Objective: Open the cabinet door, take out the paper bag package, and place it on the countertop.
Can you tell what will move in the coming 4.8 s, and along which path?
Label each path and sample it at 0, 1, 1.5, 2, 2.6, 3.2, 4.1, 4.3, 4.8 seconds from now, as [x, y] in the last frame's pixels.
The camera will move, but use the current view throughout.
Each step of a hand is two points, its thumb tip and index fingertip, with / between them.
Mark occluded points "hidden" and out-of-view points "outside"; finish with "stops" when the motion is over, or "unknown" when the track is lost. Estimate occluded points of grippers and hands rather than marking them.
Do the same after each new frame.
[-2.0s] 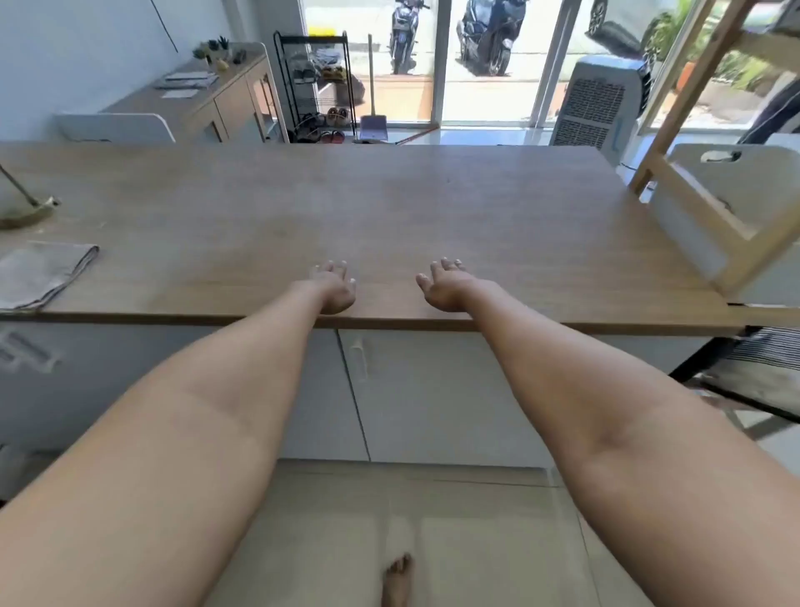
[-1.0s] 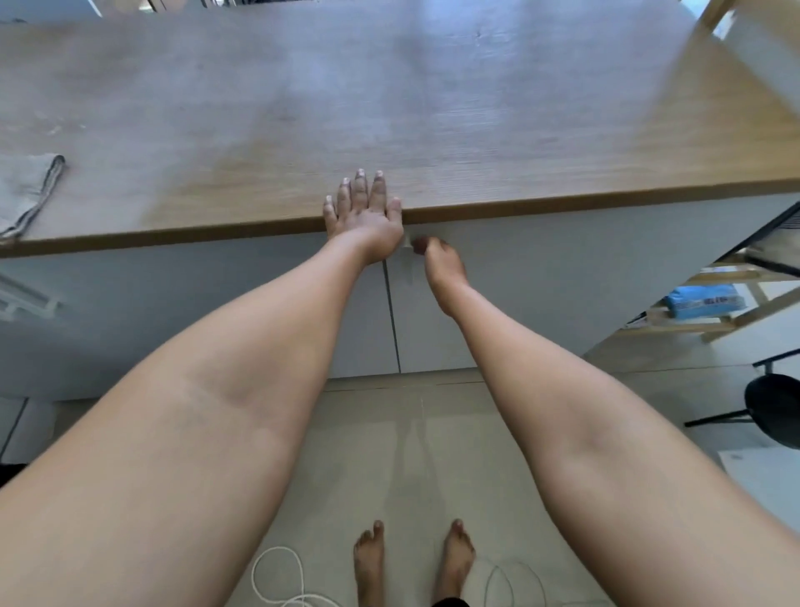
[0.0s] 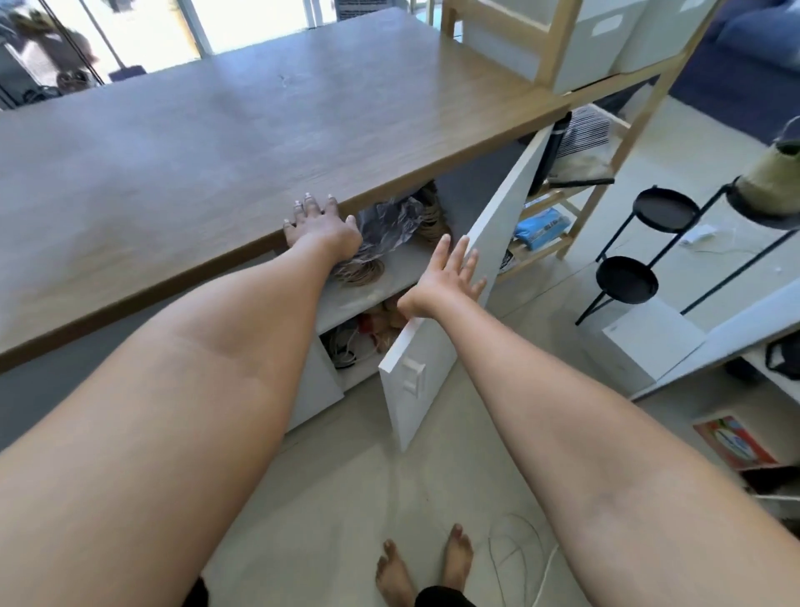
white cabinet door: [469, 307] [654, 305] [618, 189] stops
stack of small brown paper bags: [429, 213] [429, 213] [429, 213] [429, 213] [429, 213] [429, 213] [494, 270] [483, 295] [353, 344]
clear plastic wrapper with small bags: hidden hidden hidden hidden hidden [403, 182] [478, 228] [459, 257] [295, 298]
left hand: [348, 215]/[323, 192] [442, 201]/[391, 171] [467, 230]/[439, 199] [433, 227]/[409, 208] [440, 246]/[431, 257] [397, 230]/[406, 227] [473, 272]/[474, 286] [464, 304]/[474, 315] [333, 370]/[353, 388]
right hand: [410, 308]/[454, 237] [660, 284]/[709, 236] [560, 231]/[575, 192] [494, 209]/[497, 184] [475, 206]/[476, 197] [446, 179]/[439, 191] [505, 248]/[519, 259] [492, 269]/[499, 282] [361, 302]/[359, 320]

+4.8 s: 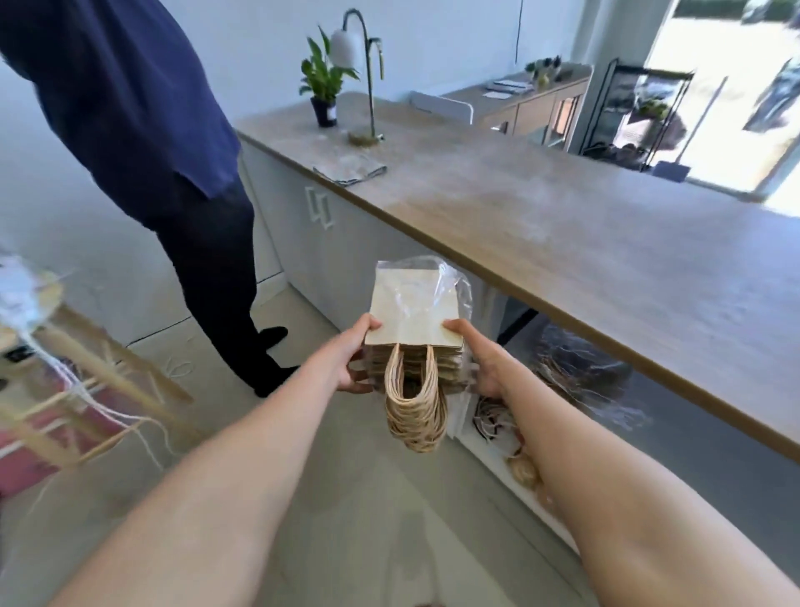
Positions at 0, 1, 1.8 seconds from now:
stack of small brown paper bags: [416, 338] outside outside
clear plastic wrapper with small bags: [422, 282] outside outside
left hand: [386, 323]/[383, 344] outside outside
right hand: [437, 321]/[443, 343] outside outside

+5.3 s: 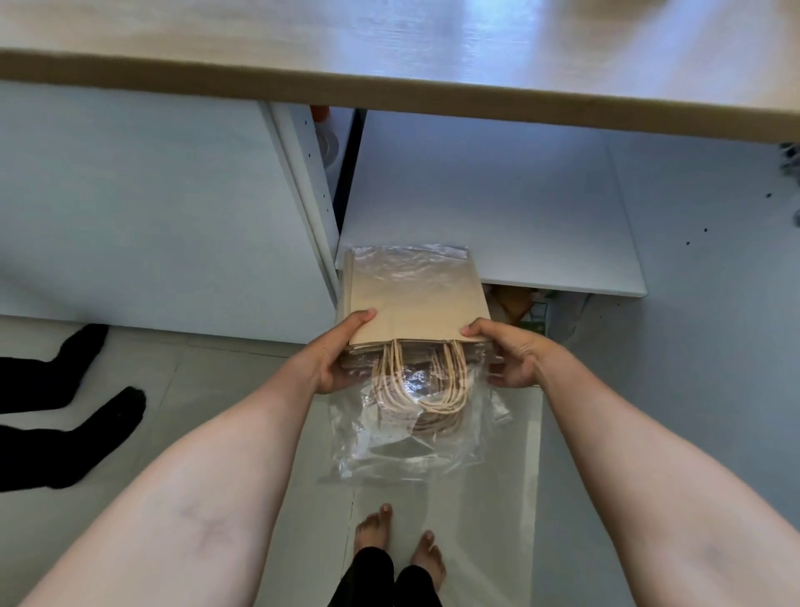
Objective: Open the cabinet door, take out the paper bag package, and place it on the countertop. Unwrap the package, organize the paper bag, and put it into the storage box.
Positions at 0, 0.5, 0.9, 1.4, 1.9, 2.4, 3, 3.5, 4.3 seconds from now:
wrapped pack of larger paper bags: [415, 332] [328, 388] outside hidden outside outside outside outside outside
left hand: [381, 313]/[380, 341] [274, 374]/[285, 404] outside unknown
right hand: [459, 336]/[465, 341] [385, 372]/[391, 360] [119, 212]/[159, 225] outside outside outside outside outside outside

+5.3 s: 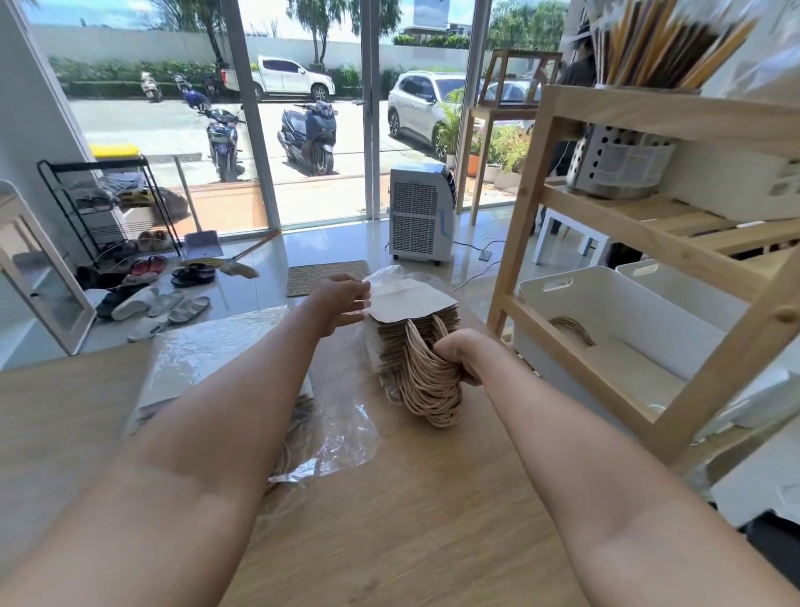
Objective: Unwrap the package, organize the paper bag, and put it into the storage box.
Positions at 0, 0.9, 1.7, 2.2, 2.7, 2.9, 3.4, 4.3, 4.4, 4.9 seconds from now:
stack of small brown paper bags: [412, 335] [433, 356] [462, 353] [517, 399] [509, 491] [504, 493] [467, 497] [469, 454] [469, 456] [474, 458]
clear plastic wrapper with small bags: [388, 285] [394, 302] [434, 343] [475, 384] stops
left hand: [369, 288]/[367, 287] [386, 302]/[385, 301] unknown
right hand: [439, 363]/[441, 369] [471, 400]/[467, 409] [529, 403]/[524, 401] [630, 459]/[631, 460] [663, 488]/[605, 446] [652, 478]/[614, 448] [602, 484]/[582, 429] [591, 500]/[570, 401] [591, 520]/[580, 391] [596, 373]/[548, 356]

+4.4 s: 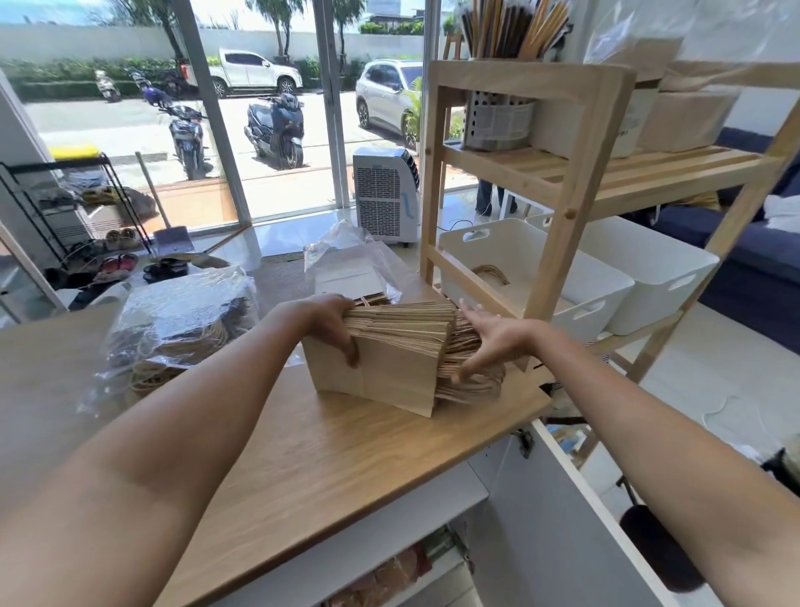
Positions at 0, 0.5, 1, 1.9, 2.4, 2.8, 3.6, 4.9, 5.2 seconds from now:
stack of small brown paper bags: [379, 354] [380, 352] [378, 357] [381, 359] [380, 355] [379, 317] [388, 344] [659, 385] [715, 360]
left hand: [361, 360]/[355, 323] [363, 363]/[362, 312] [362, 362]/[363, 316] [358, 372]/[362, 313] [360, 366]/[363, 319] [367, 345]/[356, 312] [379, 384]/[368, 343] [617, 372]/[619, 319] [684, 337]/[655, 317]
right hand: [454, 377]/[460, 297] [442, 264]/[430, 270] [407, 354]/[411, 305] [412, 309]/[422, 330] [445, 272]/[443, 297] [461, 312]/[444, 293] [414, 357]/[411, 293] [701, 405]/[699, 348] [759, 353]/[740, 327]

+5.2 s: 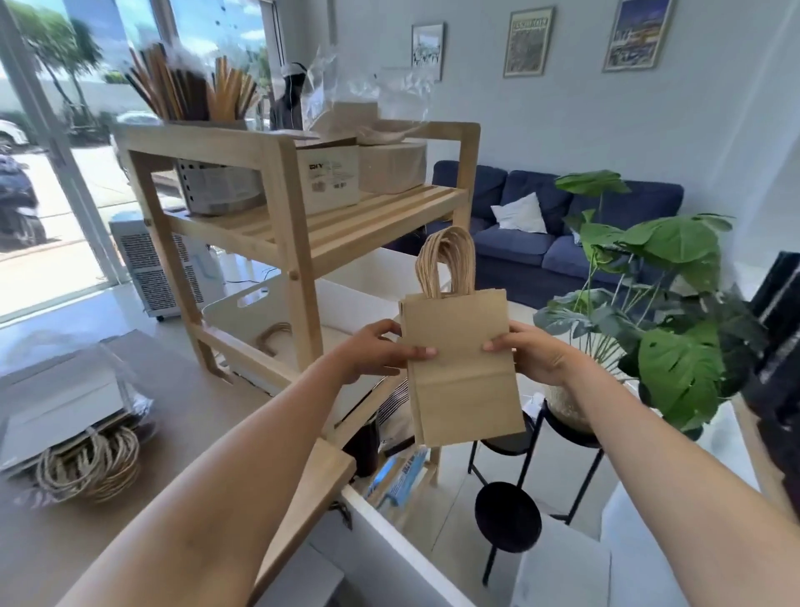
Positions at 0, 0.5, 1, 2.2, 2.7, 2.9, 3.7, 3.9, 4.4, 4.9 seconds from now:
stack of small brown paper bags: [460, 365] [467, 299] [448, 290] [422, 258] [407, 269] [402, 281] [390, 298] [391, 298] [389, 301] [392, 294]
left hand: [431, 356]/[413, 340] [443, 286]/[433, 298] [430, 273]/[416, 288] [410, 241]/[400, 268] [390, 262]/[388, 273] [392, 271]/[386, 279] [364, 282]/[350, 270] [370, 284]/[359, 273] [367, 290]/[353, 279] [374, 282]/[358, 273]
right hand: [481, 351]/[469, 330] [475, 276]/[468, 287] [458, 280]/[451, 288] [428, 237]/[434, 249] [403, 244]/[408, 253] [399, 261]/[401, 269] [390, 283]/[390, 292] [391, 285]/[393, 295] [389, 295]/[387, 303] [398, 284]/[393, 269]

